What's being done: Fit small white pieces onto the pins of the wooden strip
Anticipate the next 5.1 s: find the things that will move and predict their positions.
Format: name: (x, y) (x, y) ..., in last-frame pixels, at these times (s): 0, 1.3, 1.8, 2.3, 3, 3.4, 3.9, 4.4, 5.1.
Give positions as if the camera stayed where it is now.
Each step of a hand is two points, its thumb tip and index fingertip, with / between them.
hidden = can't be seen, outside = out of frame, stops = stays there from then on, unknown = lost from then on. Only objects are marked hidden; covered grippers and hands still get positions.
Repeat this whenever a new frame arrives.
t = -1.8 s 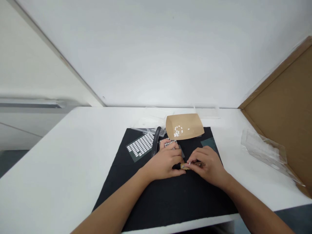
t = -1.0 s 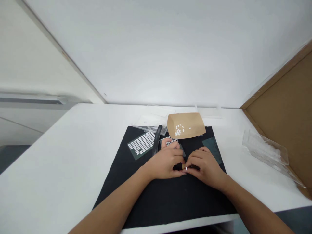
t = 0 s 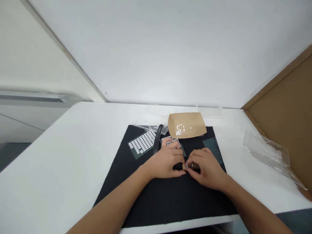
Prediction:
left hand: (186, 172)/(182, 166) (186, 170)/(183, 166) (186, 171)/(182, 166) (186, 171)/(182, 165) (186, 170)/(182, 166) (186, 160)/(183, 156) (166, 135)/(167, 134) (177, 150)/(174, 148) (176, 150)/(175, 152)
right hand: (188, 168)/(187, 167) (189, 168)/(188, 166) (192, 171)/(193, 164) (190, 168)/(192, 168) (193, 171)/(190, 162) (207, 146)/(199, 140) (203, 148)/(198, 141) stops

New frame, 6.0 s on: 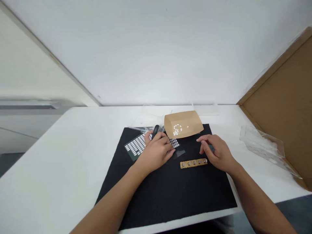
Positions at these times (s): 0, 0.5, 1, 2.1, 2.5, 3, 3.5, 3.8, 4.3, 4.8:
left hand: (174, 148)/(172, 152) (173, 147)/(171, 151) (180, 147)/(181, 150) (187, 153)/(187, 158) (187, 153)/(190, 157) (185, 170)/(187, 167) (185, 166)/(187, 170) (184, 165)/(187, 167) (185, 164)/(185, 166) (184, 167)/(185, 155)
right hand: (203, 143)/(198, 142) (201, 145)/(196, 142) (193, 152)/(192, 148) (190, 156)/(191, 157) (192, 157)/(194, 159) (199, 150)/(200, 152) (197, 151)/(199, 153) (197, 152)/(198, 153) (197, 153)/(198, 153) (192, 152)/(192, 152)

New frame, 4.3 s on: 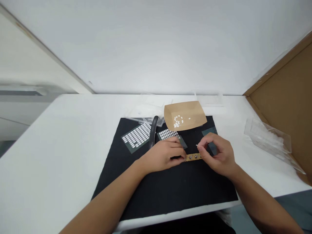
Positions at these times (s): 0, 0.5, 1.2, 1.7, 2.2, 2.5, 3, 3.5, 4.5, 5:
left hand: (186, 158)/(186, 160) (184, 161)/(186, 149) (174, 145)/(176, 143) (171, 143)/(174, 144) (168, 145)/(171, 148) (168, 145)/(170, 148) (169, 145)/(172, 147) (171, 141)/(170, 147) stops
right hand: (199, 147)/(200, 148) (193, 145)/(194, 146) (193, 143)/(193, 145) (191, 142)/(191, 143) (180, 140)/(183, 140) (179, 139)/(183, 141) (175, 140)/(181, 141) (175, 141)/(181, 141) (177, 141)/(181, 140) (178, 142)/(182, 142)

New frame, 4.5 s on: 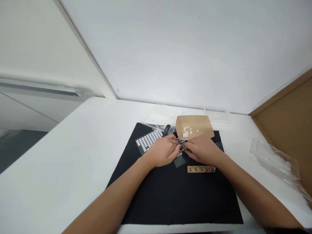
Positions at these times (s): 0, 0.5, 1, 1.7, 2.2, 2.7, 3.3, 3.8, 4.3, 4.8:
left hand: (181, 147)/(177, 155) (181, 148)/(177, 156) (186, 152)/(188, 149) (187, 149)/(188, 150) (189, 154)/(189, 156) (189, 152)/(189, 154) (187, 154)/(188, 152) (184, 159)/(184, 154) (183, 158)/(182, 153) (183, 156)/(182, 153)
right hand: (185, 150)/(189, 150) (186, 151)/(190, 153) (188, 146)/(188, 146) (190, 147)/(190, 148) (192, 156)/(190, 156) (190, 153)/(191, 154) (191, 150)/(192, 154) (190, 152)/(191, 154) (189, 150)/(192, 151) (190, 154)/(195, 156)

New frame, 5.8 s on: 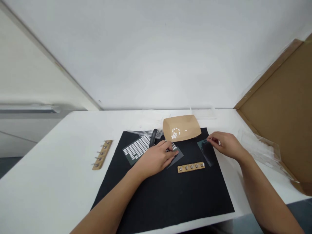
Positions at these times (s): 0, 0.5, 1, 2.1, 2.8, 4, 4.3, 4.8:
wooden strip with metal pins: (191, 167) (191, 168) (187, 163) (187, 163) (184, 163) hidden hidden hidden
small white-tipped metal piece: (203, 165) (203, 165) (198, 157) (197, 157) (191, 158) (186, 165) (185, 163) (187, 162)
left hand: (174, 156)/(179, 154) (180, 162)/(183, 158) (183, 173)/(181, 164) (178, 169)/(180, 158) (181, 163)/(186, 157) (184, 165)/(185, 169) (183, 163)/(185, 164) (184, 163)/(186, 162)
right hand: (209, 140)/(209, 141) (202, 170)/(201, 165) (198, 159)/(196, 159) (197, 160)/(197, 159) (189, 161)/(189, 163) (185, 167)/(185, 168) (185, 167)/(186, 172) (187, 165)/(187, 165)

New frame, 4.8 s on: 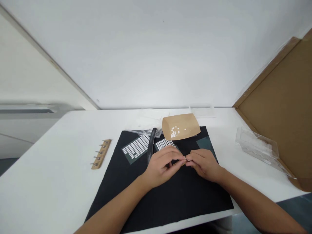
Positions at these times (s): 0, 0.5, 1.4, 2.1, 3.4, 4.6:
small white-tipped metal piece: (186, 161) (184, 159) (185, 161) (184, 168) (185, 162) (185, 161)
left hand: (183, 161)/(186, 160) (181, 160)/(185, 160) (182, 165)/(184, 162) (182, 167)/(184, 171) (185, 165)/(185, 163) (187, 162)/(184, 159)
right hand: (186, 163)/(186, 164) (185, 162)/(188, 164) (187, 164)/(188, 173) (186, 172)/(187, 170) (188, 162)/(188, 163) (188, 160)/(189, 161)

